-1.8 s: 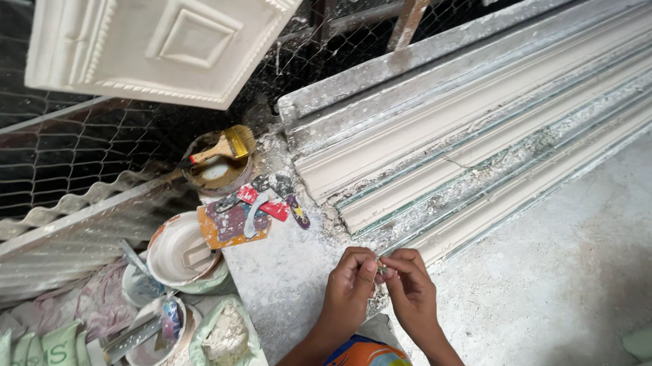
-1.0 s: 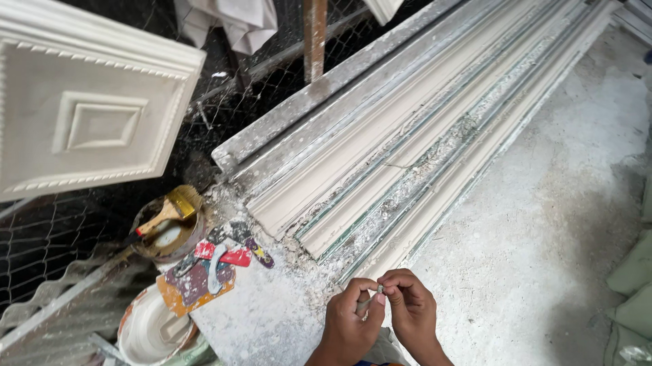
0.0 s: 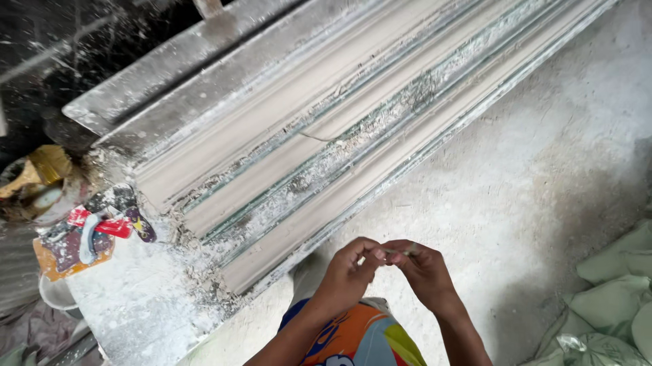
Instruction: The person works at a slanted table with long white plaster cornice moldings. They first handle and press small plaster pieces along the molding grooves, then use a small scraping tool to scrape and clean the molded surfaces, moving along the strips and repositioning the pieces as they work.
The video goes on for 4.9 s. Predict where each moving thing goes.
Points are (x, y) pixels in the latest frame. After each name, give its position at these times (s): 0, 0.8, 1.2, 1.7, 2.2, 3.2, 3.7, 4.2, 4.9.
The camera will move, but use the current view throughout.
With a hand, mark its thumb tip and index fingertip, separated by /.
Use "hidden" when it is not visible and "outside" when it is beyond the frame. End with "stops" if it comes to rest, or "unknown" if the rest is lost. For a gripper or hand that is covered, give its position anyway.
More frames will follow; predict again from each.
short green twine loop: (392, 252) (382, 161) (390, 131) (390, 101) (433, 83) (417, 96) (436, 81) (413, 102) (408, 118)
left hand: (379, 255)/(382, 259) (368, 158)/(378, 155) (383, 138)/(394, 133) (377, 110)/(384, 103) (420, 89)/(421, 87) (402, 87)/(399, 87) (449, 78)/(450, 86) (385, 96)/(381, 95) (398, 123)/(392, 126)
right hand: (394, 256)/(384, 252) (405, 159)/(394, 164) (406, 126)/(396, 125) (424, 80)/(424, 83) (446, 66)/(447, 70) (437, 101)/(440, 97) (441, 68)/(441, 73) (435, 103)/(438, 102) (417, 106)/(416, 108)

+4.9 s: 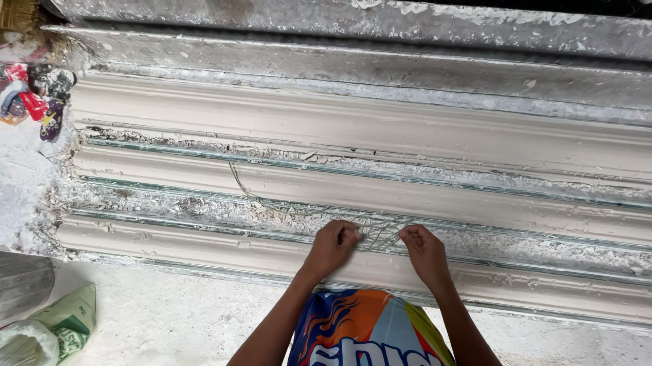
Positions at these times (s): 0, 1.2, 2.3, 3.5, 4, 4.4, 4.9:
long green twine strand: (252, 196) (416, 229) (414, 229) (444, 216) (428, 214) (425, 244) (414, 233)
left hand: (358, 236)/(353, 231) (390, 229)/(392, 230) (416, 217)/(419, 219) (412, 225)/(411, 230) (412, 245)/(410, 239) (411, 269)/(421, 267) (412, 232)/(414, 236)
right hand: (402, 233)/(402, 233) (426, 207)/(408, 215) (424, 216)/(406, 212) (415, 227)/(405, 213) (419, 227)/(408, 220) (409, 259)/(400, 262) (414, 238)/(414, 235)

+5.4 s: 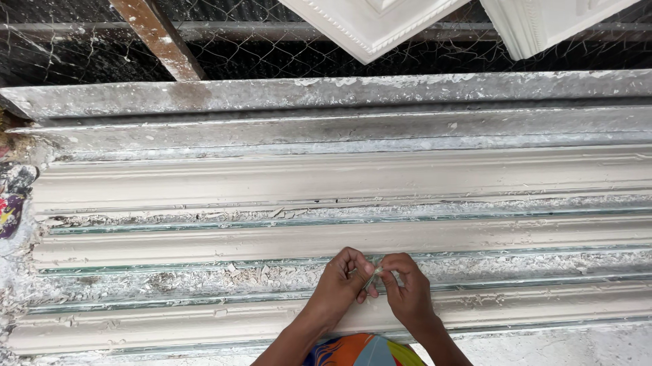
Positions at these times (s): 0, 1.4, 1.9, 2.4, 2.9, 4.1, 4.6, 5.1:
long green twine strand: (375, 272) (373, 269) (371, 280) (390, 266) (399, 284) (365, 274) (399, 281) (368, 264)
left hand: (373, 264)/(371, 269) (372, 269)/(373, 275) (382, 278)/(382, 270) (379, 275)/(381, 273) (390, 288)/(388, 310) (359, 252)/(365, 249) (399, 303)/(403, 311) (353, 251)/(361, 251)
right hand: (381, 272)/(385, 264) (379, 275)/(376, 268) (393, 274)/(389, 267) (396, 274)/(402, 246) (420, 273)/(418, 295) (386, 298)/(392, 299) (411, 261)/(408, 265) (391, 274)/(394, 277)

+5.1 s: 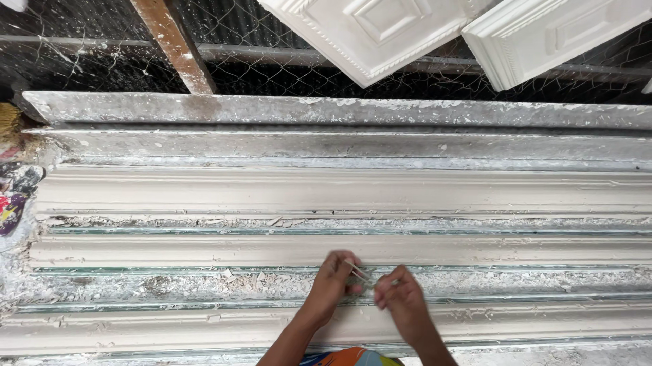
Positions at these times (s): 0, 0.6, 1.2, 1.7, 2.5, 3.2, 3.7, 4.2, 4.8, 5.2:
long green twine strand: (362, 274) (336, 288) (348, 313) (338, 315) (332, 328) hidden hidden hidden hidden hidden
bundle of green twine loops: (348, 281) (348, 281) (348, 281) (348, 281) (348, 281) (348, 281) (346, 289) (373, 275) (420, 261) (410, 263)
left hand: (347, 260)/(355, 261) (331, 272)/(336, 270) (335, 334)/(339, 334) (318, 298)/(324, 295) (327, 300)/(324, 298) (343, 294)/(340, 281) (340, 293)/(340, 286) (357, 268)/(361, 262) (402, 247)/(399, 237) (380, 242)/(381, 234)
right hand: (383, 285)/(386, 288) (348, 314)/(352, 313) (364, 305)/(369, 304) (359, 321)/(362, 321) (334, 349)/(339, 350) (364, 306)/(372, 294) (363, 301)/(367, 293) (374, 279)/(385, 249) (403, 263)/(401, 260) (424, 255)/(394, 259)

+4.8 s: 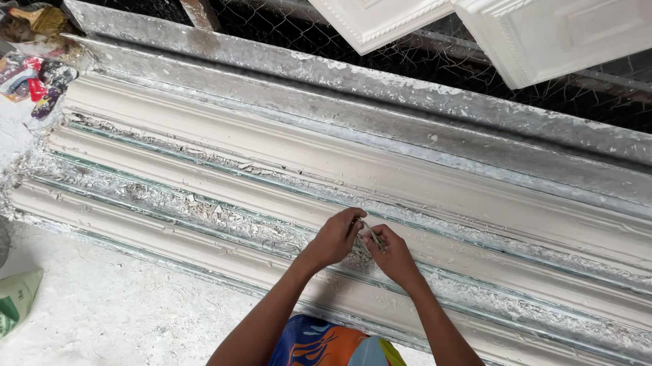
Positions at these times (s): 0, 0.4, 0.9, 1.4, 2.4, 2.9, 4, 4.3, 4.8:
bundle of green twine loops: (367, 239) (355, 238) (347, 263) (322, 252) (348, 255) (358, 261) (371, 234) (359, 227) (374, 241)
left hand: (360, 223)/(363, 213) (344, 214)/(349, 207) (340, 244)/(349, 241) (320, 238)/(332, 231) (288, 255)/(288, 249) (296, 259)/(306, 250) (351, 235)/(352, 231) (351, 230)/(352, 213) (376, 248)/(378, 249)
right hand: (367, 242)/(367, 239) (378, 236)/(353, 233) (366, 257)/(363, 260) (331, 251)/(327, 249) (362, 256)/(363, 241) (373, 260)/(367, 253) (400, 240)/(397, 229) (377, 238)/(375, 220) (403, 238)/(397, 236)

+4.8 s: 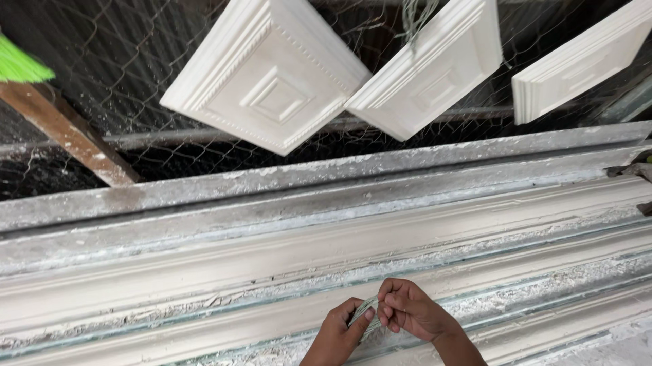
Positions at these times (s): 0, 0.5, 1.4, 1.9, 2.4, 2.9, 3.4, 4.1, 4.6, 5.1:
bundle of green twine loops: (368, 311) (419, 207) (374, 12) hidden hidden hidden hidden hidden hidden hidden
left hand: (369, 316)/(370, 317) (416, 213)/(403, 208) (366, 82)/(349, 85) outside outside outside outside outside outside outside
right hand: (388, 295)/(381, 296) (454, 208)/(436, 189) (417, 259)/(404, 255) (372, 340)/(364, 341) outside outside outside outside (18, 338)/(24, 308) (22, 342)/(40, 300)

